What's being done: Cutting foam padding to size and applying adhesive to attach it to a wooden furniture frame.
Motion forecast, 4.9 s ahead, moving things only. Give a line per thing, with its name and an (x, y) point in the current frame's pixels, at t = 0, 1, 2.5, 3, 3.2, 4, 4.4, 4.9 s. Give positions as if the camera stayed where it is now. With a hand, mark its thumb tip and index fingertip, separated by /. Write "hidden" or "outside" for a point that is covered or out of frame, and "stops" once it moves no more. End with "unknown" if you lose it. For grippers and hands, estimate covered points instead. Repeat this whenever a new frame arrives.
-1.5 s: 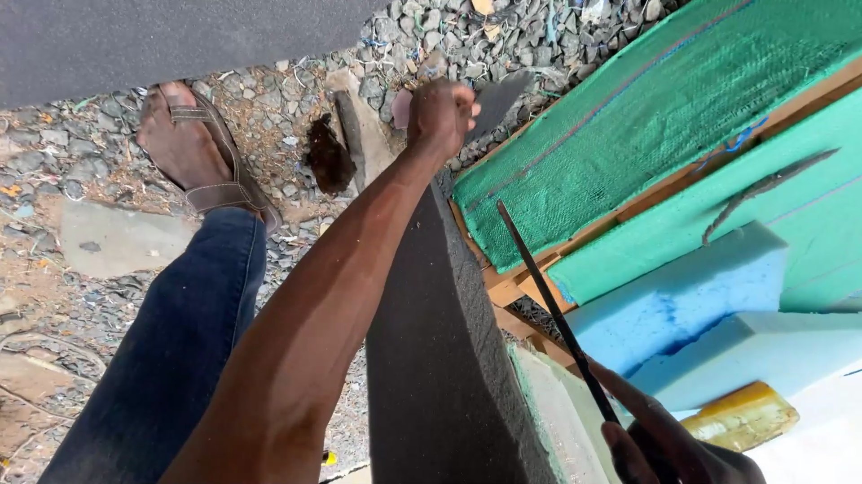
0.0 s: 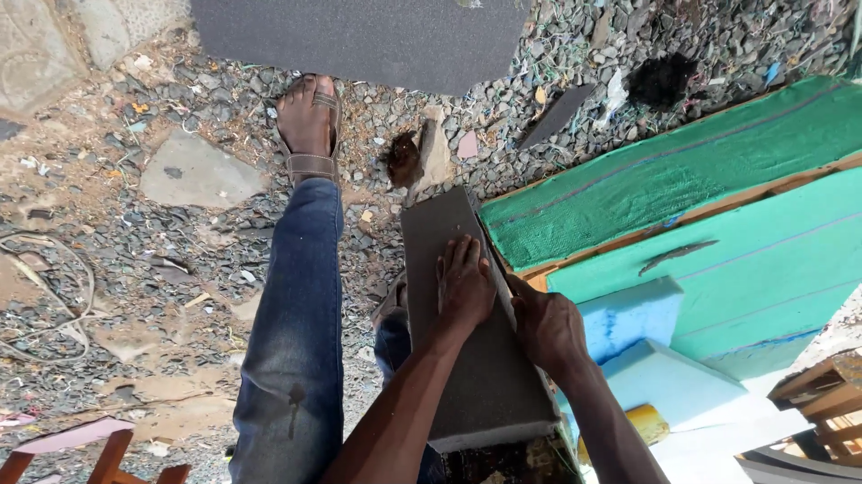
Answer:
long thin metal blade: (498, 266) (498, 283) (494, 273) (493, 274) (499, 283) (520, 315) (548, 365) (609, 444)
left hand: (482, 261)/(476, 243) (484, 261)/(478, 243) (485, 259)/(479, 240) (486, 259)/(478, 241) (486, 259)/(479, 240) (506, 323)/(493, 295) (503, 326)/(488, 296) (476, 310)/(492, 282)
right hand: (521, 304)/(506, 284) (521, 311)/(502, 289) (507, 296)/(495, 270) (516, 305)/(496, 283) (523, 318)/(499, 294) (536, 344)/(528, 353) (567, 408)/(558, 414) outside/(622, 472)

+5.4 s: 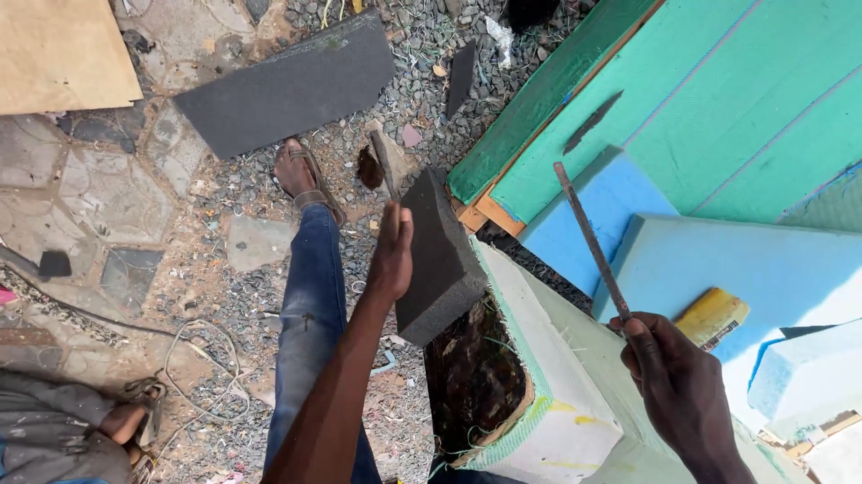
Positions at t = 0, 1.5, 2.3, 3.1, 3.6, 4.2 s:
long thin metal blade: (594, 245) (462, 267) (434, 294) (482, 256) (477, 268) (550, 225)
left hand: (413, 215)/(399, 200) (437, 269)/(430, 276) (462, 245)/(457, 269) (461, 262)/(462, 266) (461, 249)/(453, 255) (421, 269)/(431, 231)
right hand: (633, 318)/(611, 333) (498, 251)/(501, 257) (492, 236)/(503, 238) (502, 244)/(494, 246) (509, 249)/(498, 251) (624, 287)/(618, 288)

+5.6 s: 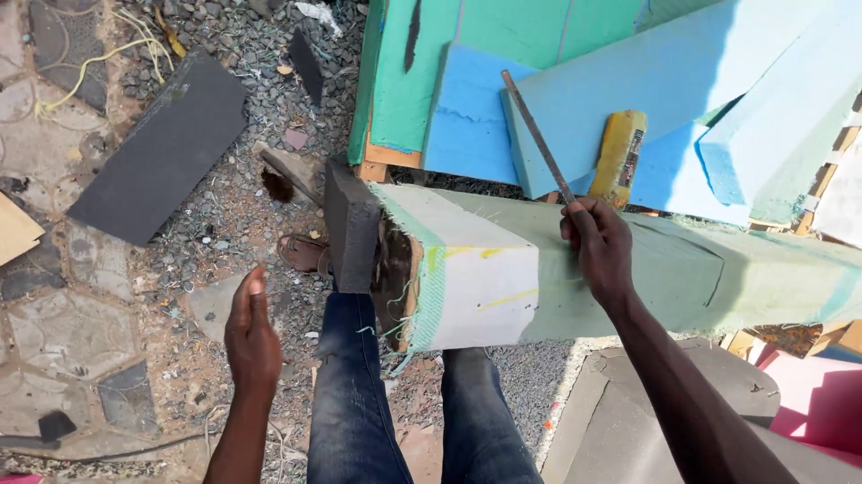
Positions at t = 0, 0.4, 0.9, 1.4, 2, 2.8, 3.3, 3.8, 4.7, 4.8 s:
long thin metal blade: (539, 140) (659, 150) (694, 141) (734, 223) (667, 161) (666, 147) (692, 153) (559, 84) hidden hidden
yellow glue bottle: (618, 161) (618, 161) (618, 161) (618, 161) (618, 161) (603, 158) (624, 78) (208, 364) (209, 219) (195, 208)
left hand: (257, 285)/(261, 266) (297, 396)/(299, 377) (425, 401)/(419, 385) (489, 388)/(478, 370) (589, 367)/(581, 361) (618, 155)/(586, 141) (632, 97)/(588, 60) (214, 373)/(195, 349) (189, 375)/(125, 322) (216, 381)/(188, 336)
right hand: (580, 202)/(569, 215) (690, 219)/(677, 226) (749, 222)/(743, 227) (762, 271)/(744, 263) (721, 233)/(712, 234) (736, 217)/(722, 218) (734, 219)/(721, 222) (581, 173)/(575, 171) (269, 285)/(217, 223) (259, 275)/(201, 215)

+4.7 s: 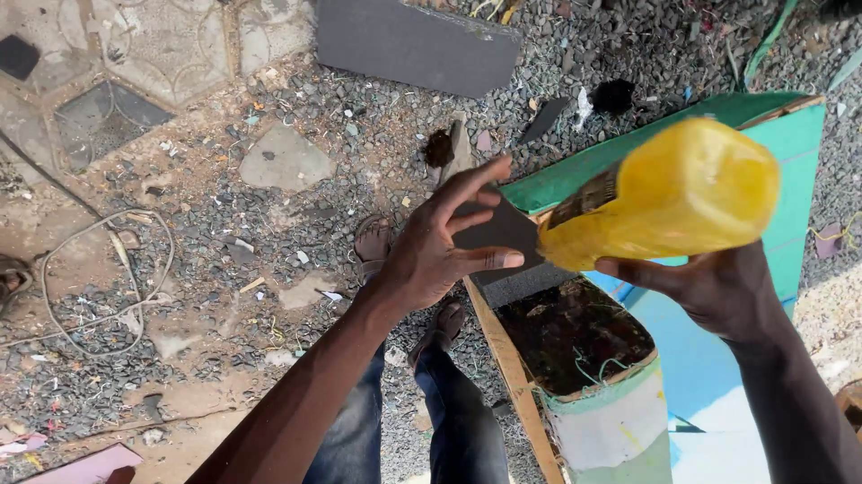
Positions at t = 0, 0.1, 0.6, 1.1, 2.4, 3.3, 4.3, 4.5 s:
yellow glue bottle: (663, 199) (691, 191) (605, 184) (662, 231) (707, 249) outside (766, 482) (756, 478)
long dark grey foam slab: (418, 44) (418, 44) (418, 44) (418, 44) (420, 82) (650, 206) (694, 247) (698, 257)
left hand: (517, 261)/(508, 169) (474, 274)/(473, 215) (444, 306)/(441, 277) (436, 273)/(426, 251) (362, 89)/(361, 53) (524, 317)/(513, 268) (545, 339)/(559, 293) (556, 337)/(570, 289)
right hand: (612, 270)/(640, 200) (628, 261)/(660, 190) (575, 236)/(586, 172) (669, 227)/(659, 212) (751, 151)/(716, 152) outside/(820, 473) outside/(792, 456) outside/(782, 449)

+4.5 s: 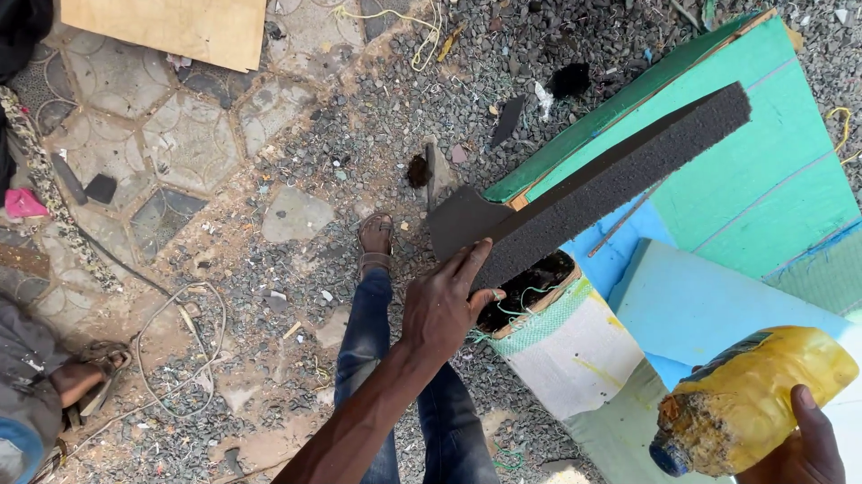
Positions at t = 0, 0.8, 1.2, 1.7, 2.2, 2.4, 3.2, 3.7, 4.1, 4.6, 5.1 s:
yellow glue bottle: (754, 398) (729, 392) (715, 379) (712, 374) (700, 384) (693, 377) (610, 233) (643, 304) (726, 447) hidden hidden
long dark grey foam slab: (606, 181) (596, 187) (590, 181) (464, 119) (515, 112) (524, 119) (444, 88) (382, 110) (391, 193) (439, 219) (567, 301)
left hand: (492, 291)/(484, 240) (482, 297)/(481, 254) (475, 289)/(467, 264) (377, 224)/(374, 211) (405, 216)/(399, 209) (415, 222)/(405, 214) (368, 226)/(381, 219) (347, 250)/(382, 206) (311, 239)/(404, 235) (297, 391)/(356, 346) (326, 419)/(380, 417)
right hand: (804, 381)/(767, 356) (773, 375)/(746, 344) (755, 353)/(739, 338) (761, 355)/(730, 325) (754, 366)/(719, 336) (751, 358)/(713, 329) (546, 243)/(594, 227) (503, 309)/(599, 242) (570, 480)/(657, 290) unknown

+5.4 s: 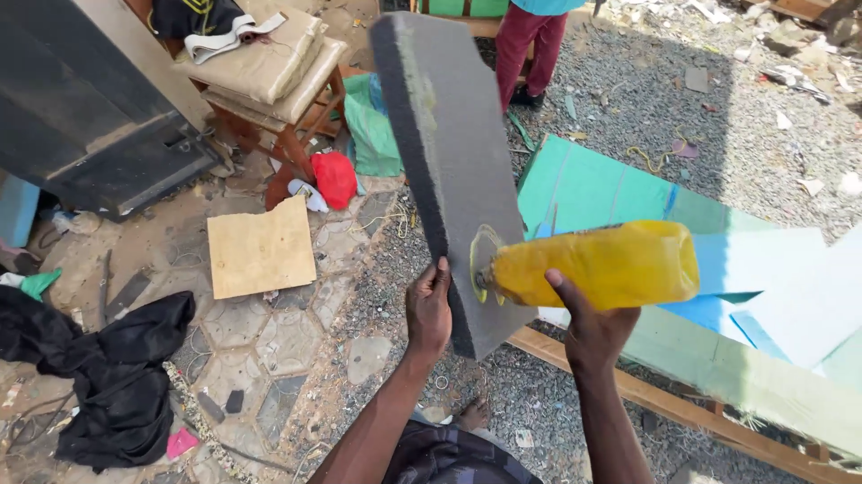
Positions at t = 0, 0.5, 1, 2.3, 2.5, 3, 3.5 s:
yellow glue bottle: (593, 266) (547, 259) (491, 221) (487, 284) (471, 286) (502, 201) (476, 235)
long dark grey foam slab: (455, 181) (365, 186) (395, 173) (342, 161) (345, 170) (367, 171) (399, 170)
left hand: (436, 271)/(456, 275) (367, 263)/(384, 255) (376, 271)/(389, 258) (335, 238)/(358, 239) (338, 240)/(359, 244) (345, 257)/(364, 253) (381, 230)/(396, 232)
right hand: (551, 282)/(603, 240) (507, 264)/(549, 238) (457, 225)/(500, 199) (446, 299)/(489, 261) (431, 302)/(477, 263) (455, 215)/(501, 192) (443, 241)/(472, 232)

